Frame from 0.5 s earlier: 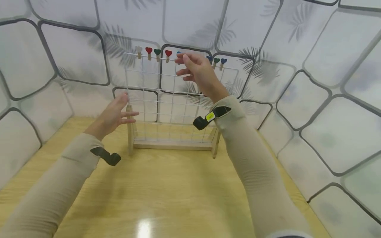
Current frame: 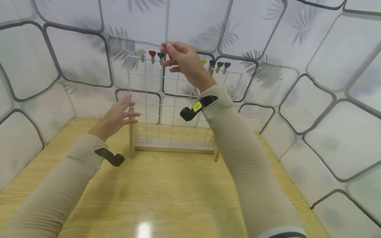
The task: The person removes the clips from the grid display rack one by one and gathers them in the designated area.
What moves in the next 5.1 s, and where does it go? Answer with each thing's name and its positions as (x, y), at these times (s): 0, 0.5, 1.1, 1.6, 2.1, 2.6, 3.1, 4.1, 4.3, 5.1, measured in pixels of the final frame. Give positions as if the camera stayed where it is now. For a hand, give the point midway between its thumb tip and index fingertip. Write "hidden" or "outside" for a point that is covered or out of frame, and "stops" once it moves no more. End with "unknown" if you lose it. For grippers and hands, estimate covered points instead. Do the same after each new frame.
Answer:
white heart clip: (142, 55) (142, 55) (142, 58) (138, 50) (174, 76) (211, 99) (230, 125) (234, 156) (232, 160) (231, 163)
right hand: (163, 47) (140, 45) (140, 53) (140, 45) (175, 72) (210, 96) (230, 122) (233, 154) (232, 158) (232, 160)

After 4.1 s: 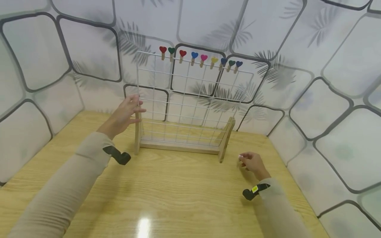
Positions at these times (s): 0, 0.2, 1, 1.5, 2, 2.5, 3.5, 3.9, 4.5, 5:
white heart clip: (240, 158) (239, 162) (238, 165) stops
red heart clip: (163, 52) (163, 52) (163, 52) (163, 52) (163, 52) (163, 52) (163, 52) (163, 52) (162, 52) (156, 48)
left hand: (140, 96) (139, 95) (136, 95) (134, 91) (130, 89) (138, 92) (137, 93) (137, 95) stops
right hand: (239, 156) (238, 160) (238, 162) (242, 146) (237, 117) (228, 90) (190, 46) (172, 40) (162, 51) (157, 45)

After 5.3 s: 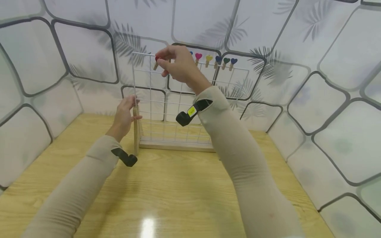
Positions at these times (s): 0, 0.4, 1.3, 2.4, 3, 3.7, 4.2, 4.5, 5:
red heart clip: (157, 62) (174, 82) (210, 122) (238, 152) (241, 161) stops
right hand: (157, 60) (174, 81) (209, 120) (237, 150) (241, 159) (244, 157) (240, 131) (230, 116) (210, 86)

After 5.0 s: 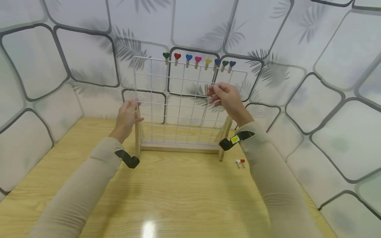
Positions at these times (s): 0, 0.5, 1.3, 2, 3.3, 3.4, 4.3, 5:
green heart clip: (167, 58) (167, 58) (167, 58) (166, 59) (207, 120) (213, 124) (241, 146) (247, 159)
right hand: (210, 88) (191, 60) (166, 49) (165, 56) (207, 117) (212, 121) (240, 142) (246, 156)

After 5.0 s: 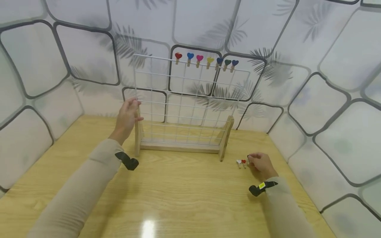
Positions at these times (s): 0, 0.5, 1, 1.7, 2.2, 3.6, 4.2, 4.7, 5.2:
right hand: (248, 156) (247, 160) (249, 156) (242, 125) (231, 103) (188, 53) (178, 50) (176, 56) (183, 55)

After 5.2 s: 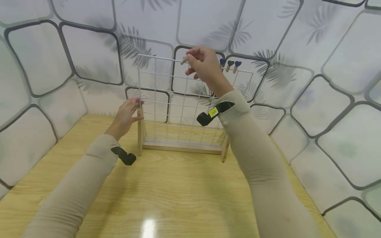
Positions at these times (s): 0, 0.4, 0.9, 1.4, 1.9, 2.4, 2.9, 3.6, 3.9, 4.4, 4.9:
red heart clip: (185, 60) (204, 88) (228, 114) (246, 126) (253, 138) (255, 153) (257, 161) (254, 166) stops
right hand: (187, 55) (205, 85) (228, 112) (246, 124) (252, 136) (254, 149) (254, 160) (254, 164) (252, 151) (240, 123) (221, 104)

